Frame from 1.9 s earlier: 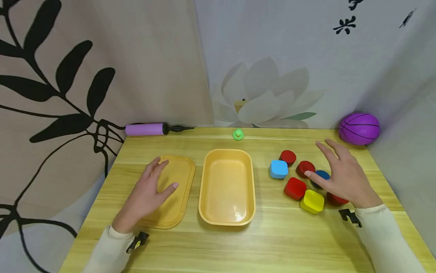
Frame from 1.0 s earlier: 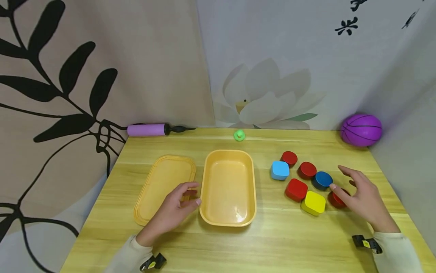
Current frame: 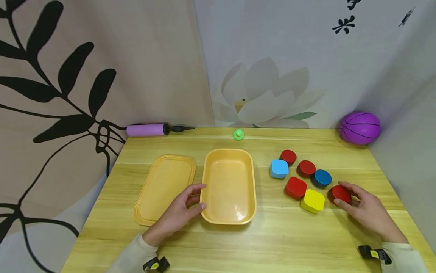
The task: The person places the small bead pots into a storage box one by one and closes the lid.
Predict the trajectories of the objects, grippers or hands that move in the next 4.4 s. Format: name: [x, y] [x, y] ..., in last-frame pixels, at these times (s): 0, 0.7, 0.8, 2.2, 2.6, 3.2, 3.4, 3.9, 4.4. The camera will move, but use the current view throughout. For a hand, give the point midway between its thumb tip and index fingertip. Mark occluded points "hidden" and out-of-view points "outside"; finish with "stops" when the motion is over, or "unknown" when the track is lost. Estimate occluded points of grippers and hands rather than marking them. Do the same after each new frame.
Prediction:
round red bead pot: [340, 195] [339, 181] [334, 179] [233, 193] [221, 200] [214, 210] stops
right hand: [331, 191] [330, 177] [326, 176] [225, 193] [213, 201] [207, 212] [208, 211] [216, 200] [239, 180]

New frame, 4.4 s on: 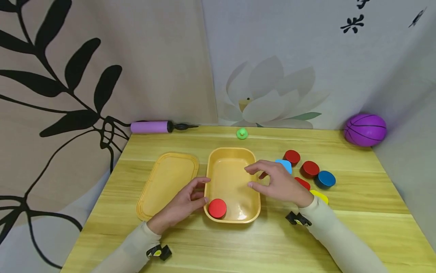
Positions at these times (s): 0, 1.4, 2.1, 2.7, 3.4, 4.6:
round blue bead pot: [325, 180] [325, 180] [329, 178] [330, 172] [298, 164] [240, 190]
right hand: [243, 178] [318, 172] [320, 175] [323, 170] [290, 163] [231, 190]

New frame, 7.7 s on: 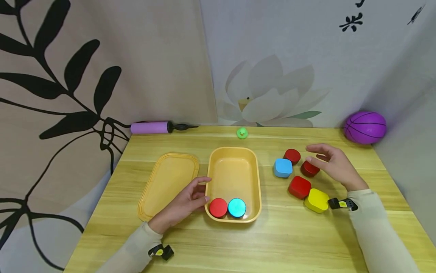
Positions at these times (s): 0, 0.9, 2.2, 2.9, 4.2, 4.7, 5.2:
round red bead pot: [310, 168] [310, 168] [297, 157] [259, 156] [221, 188] [219, 191] [218, 191]
right hand: [302, 153] [305, 165] [292, 155] [254, 156] [215, 188] [214, 190] [229, 176]

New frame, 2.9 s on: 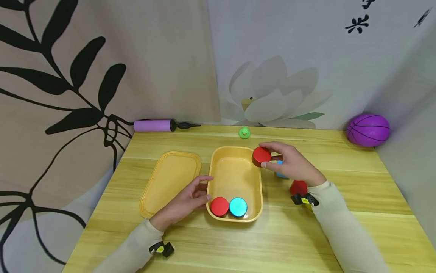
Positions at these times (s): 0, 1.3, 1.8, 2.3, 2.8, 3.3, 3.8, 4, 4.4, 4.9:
round red bead pot: [262, 156] [223, 187] [220, 190] stops
right hand: [256, 155] [217, 186] [216, 189] [231, 175] [271, 174] [299, 185] [308, 191] [308, 195] [309, 197] [313, 193]

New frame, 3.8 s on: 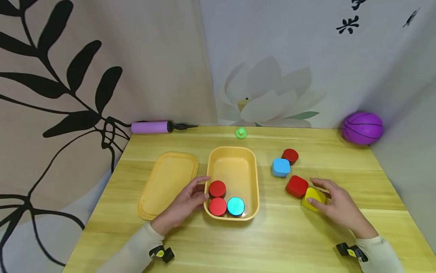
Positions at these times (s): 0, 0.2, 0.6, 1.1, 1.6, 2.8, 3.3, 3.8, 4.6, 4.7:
square yellow bead pot: [314, 199] [314, 199] [315, 199] [318, 194] [303, 184] [245, 175] [234, 187] [234, 190] stops
right hand: [304, 189] [304, 193] [305, 195] [308, 191] [292, 182] [235, 174] [224, 186] [225, 190] [238, 172] [247, 168]

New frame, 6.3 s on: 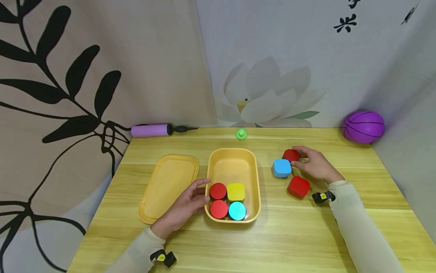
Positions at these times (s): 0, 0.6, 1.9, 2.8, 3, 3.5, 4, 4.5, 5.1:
round red bead pot: [291, 156] [291, 151] [233, 159] [218, 176] stops
right hand: [287, 155] [288, 149] [229, 159] [216, 174] [216, 175] [217, 173] [230, 163] [267, 156] [293, 173]

